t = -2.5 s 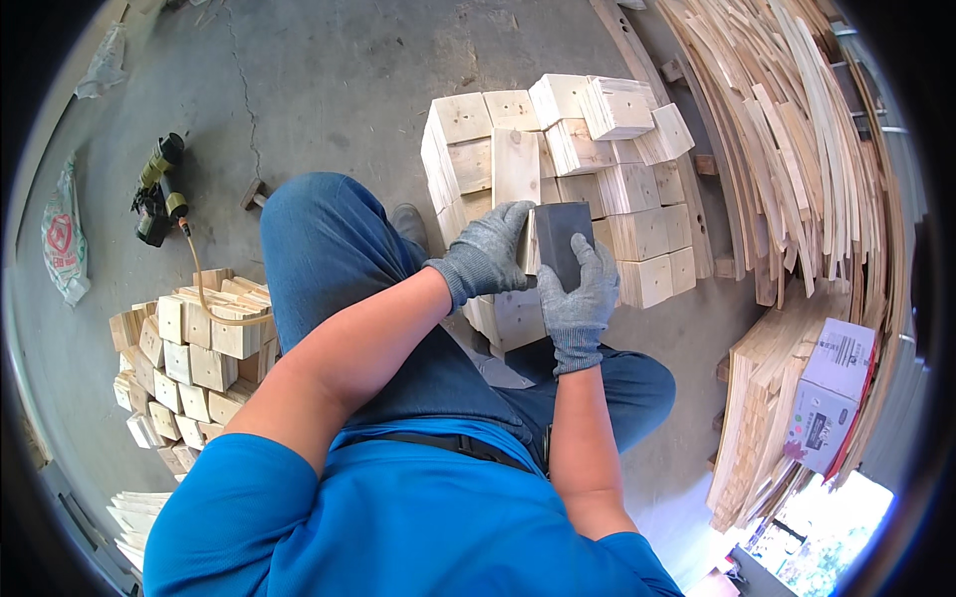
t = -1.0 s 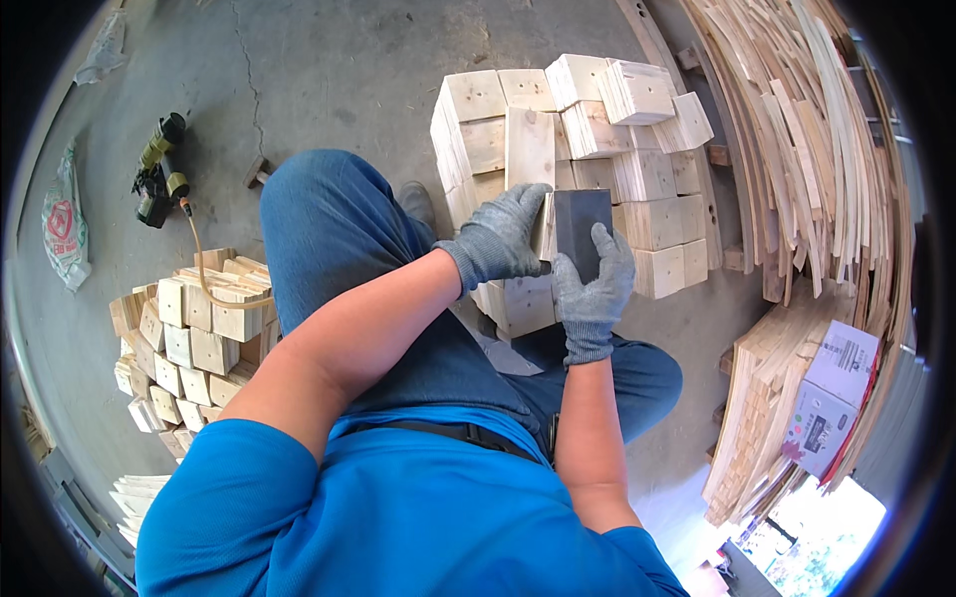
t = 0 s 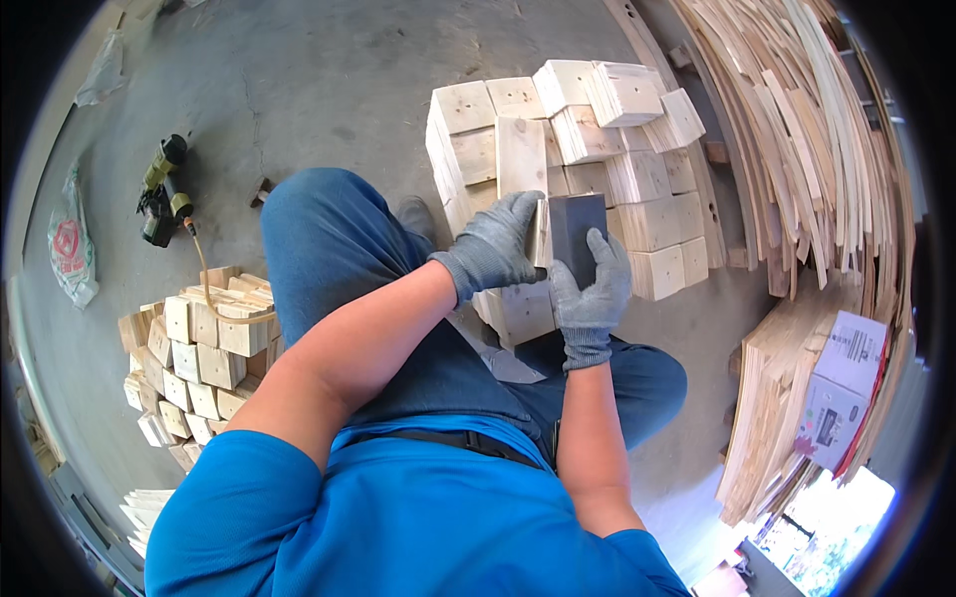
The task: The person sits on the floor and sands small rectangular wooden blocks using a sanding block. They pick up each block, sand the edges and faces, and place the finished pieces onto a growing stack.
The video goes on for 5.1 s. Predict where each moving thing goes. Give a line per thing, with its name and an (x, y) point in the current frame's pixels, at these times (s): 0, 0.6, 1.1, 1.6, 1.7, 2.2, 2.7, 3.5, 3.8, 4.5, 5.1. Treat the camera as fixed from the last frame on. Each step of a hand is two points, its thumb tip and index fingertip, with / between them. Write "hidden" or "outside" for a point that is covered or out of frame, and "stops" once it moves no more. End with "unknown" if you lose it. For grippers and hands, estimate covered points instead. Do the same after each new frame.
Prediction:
dark gray sanding block: (578, 236) (564, 240) (561, 251) (561, 266) (559, 283) (562, 200) (562, 280) (574, 290) (590, 225) (606, 309) (591, 303)
layered pale wooden block: (542, 233) (534, 230) (546, 208) (552, 213) (553, 222) (535, 230) (554, 221) (556, 226) (548, 227) (544, 220) (548, 216)
left hand: (542, 268)/(534, 194) (535, 268)/(532, 192) (538, 266)/(534, 192) (539, 265)/(532, 192) (541, 264)/(531, 190) (538, 263)/(531, 185) (540, 265)/(531, 192) (539, 267)/(533, 192) (536, 267)/(532, 189) (529, 261)/(517, 172) (534, 253)/(540, 178)
right hand: (555, 267)/(591, 233) (544, 276)/(578, 238) (544, 283)/(574, 245) (541, 300)/(572, 259) (539, 318)/(568, 278) (545, 233)/(574, 193) (544, 318)/(573, 279) (552, 325)/(584, 286) (571, 256)/(604, 221) (602, 326)/(617, 298) (589, 315)/(597, 292)

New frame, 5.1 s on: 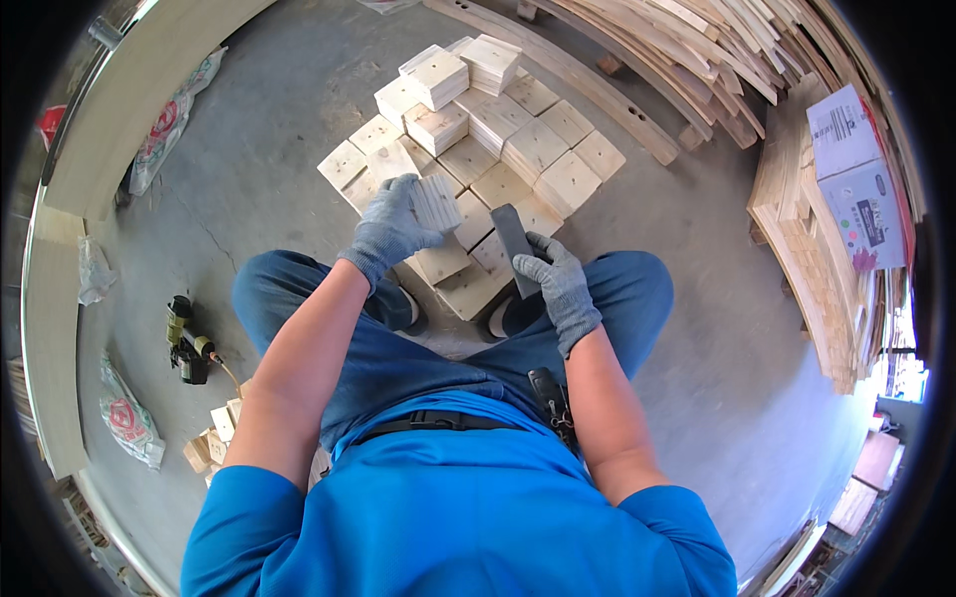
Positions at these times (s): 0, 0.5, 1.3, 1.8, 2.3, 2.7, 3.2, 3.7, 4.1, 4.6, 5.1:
dark gray sanding block: (517, 249) (521, 248) (501, 259) (451, 196) (502, 267) (462, 180) (510, 268) (445, 178) (458, 262) (432, 196) (449, 230)
layered pale wooden block: (433, 203) (431, 220) (436, 222) (440, 227) (449, 228) (447, 225) (450, 227) (445, 227) (447, 220) (437, 235) (435, 227)
left hand: (438, 237)/(412, 179) (430, 275)/(430, 224) (443, 266)/(398, 203) (445, 265)/(415, 208) stops
right hand: (515, 259)/(523, 239) (519, 258)/(529, 239) (496, 291)/(515, 248) (455, 227)/(463, 185) (501, 271)/(507, 251) (458, 186)/(467, 172) (509, 274)/(515, 251) (449, 209)/(451, 167) (465, 301)/(456, 257) (437, 230)/(435, 189) (460, 266)/(452, 221)

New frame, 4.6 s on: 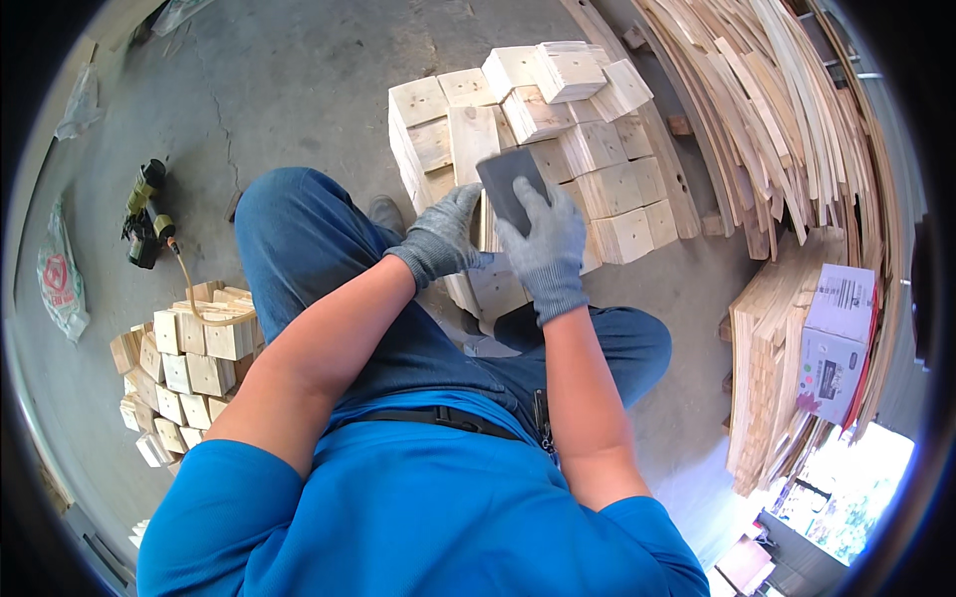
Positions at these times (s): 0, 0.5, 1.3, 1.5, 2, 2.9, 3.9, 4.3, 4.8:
dark gray sanding block: (515, 190) (518, 233) (545, 241) (549, 236) (530, 252) (535, 247) (558, 238) (567, 229) (529, 241)
layered pale wooden block: (491, 224) (492, 215) (494, 216) (487, 213) (492, 211) (495, 244) stops
left hand: (493, 258)/(481, 185) (490, 260)/(481, 188) (484, 258)/(478, 189) (477, 253)/(466, 182) (483, 247)/(484, 169) (476, 275)/(495, 208) (477, 280)/(499, 214) stops
right hand: (504, 226)/(521, 184) (511, 272)/(527, 227) (530, 266)/(561, 237) (542, 245)/(556, 228) (537, 257)/(532, 240) (541, 260)/(542, 234) (541, 269)/(565, 232) (558, 262)/(572, 227) (530, 256)/(539, 230)

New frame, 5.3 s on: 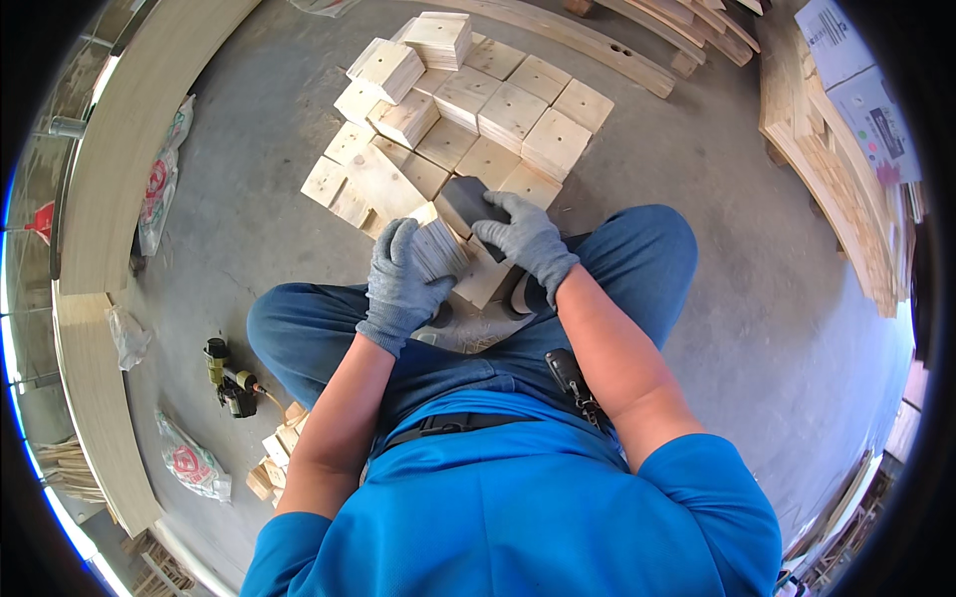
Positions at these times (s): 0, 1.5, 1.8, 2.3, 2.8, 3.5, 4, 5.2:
dark gray sanding block: (475, 215) (488, 206) (470, 224) (377, 206) (395, 262) (410, 254) (387, 206) (505, 235)
layered pale wooden block: (436, 246) (426, 222) (427, 220) (436, 222) (439, 211) (440, 212) (439, 219) (428, 215)
left hand: (446, 281)/(410, 222) (441, 282)/(409, 222) (444, 261)/(379, 208) (456, 249)/(410, 201) (455, 248)/(409, 203) (457, 250)/(410, 205) (457, 250)/(410, 203) (445, 251)/(394, 198)
right hand: (474, 227)/(489, 194) (494, 213)/(509, 189) (497, 244)/(511, 200) (442, 227)/(427, 187) (467, 284)/(443, 247) (480, 277)/(459, 237) (451, 227)/(438, 184) (524, 249)/(537, 213)

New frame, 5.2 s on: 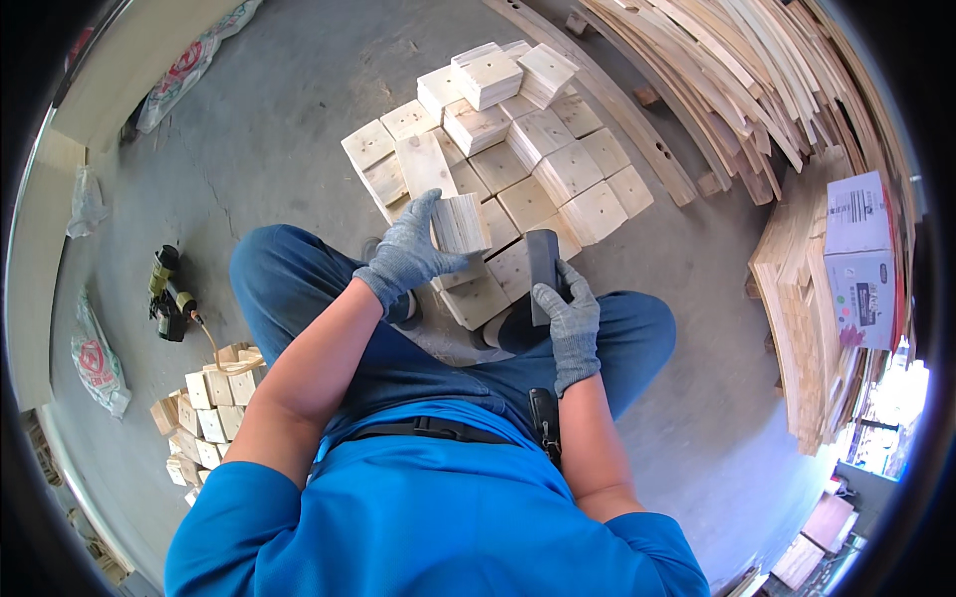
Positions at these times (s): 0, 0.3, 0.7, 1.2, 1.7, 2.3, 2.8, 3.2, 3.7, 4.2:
dark gray sanding block: (544, 275) (545, 277) (538, 277) (523, 233) (465, 258) (467, 273) stops
layered pale wooden block: (460, 224) (465, 249) (468, 253) (456, 243) (395, 203) (394, 211) (412, 210) (436, 205) (466, 239) (488, 237)
left hand: (462, 263)/(433, 193) (455, 291)/(449, 220) (455, 299)/(457, 230) (452, 278)/(431, 213) (382, 216)/(365, 196) (377, 221)/(372, 205) (394, 223)/(387, 203) (395, 209)/(417, 200) (449, 281)/(433, 209) (461, 292)/(439, 205)
right hand: (535, 291)/(555, 264) (534, 290)/(556, 263) (528, 290)/(549, 265) (508, 252)/(534, 228) (451, 291)/(464, 247) (519, 223)/(523, 194) (505, 220)/(509, 202) (512, 236)/(523, 218) (511, 251)/(479, 252) (523, 243)/(507, 231)

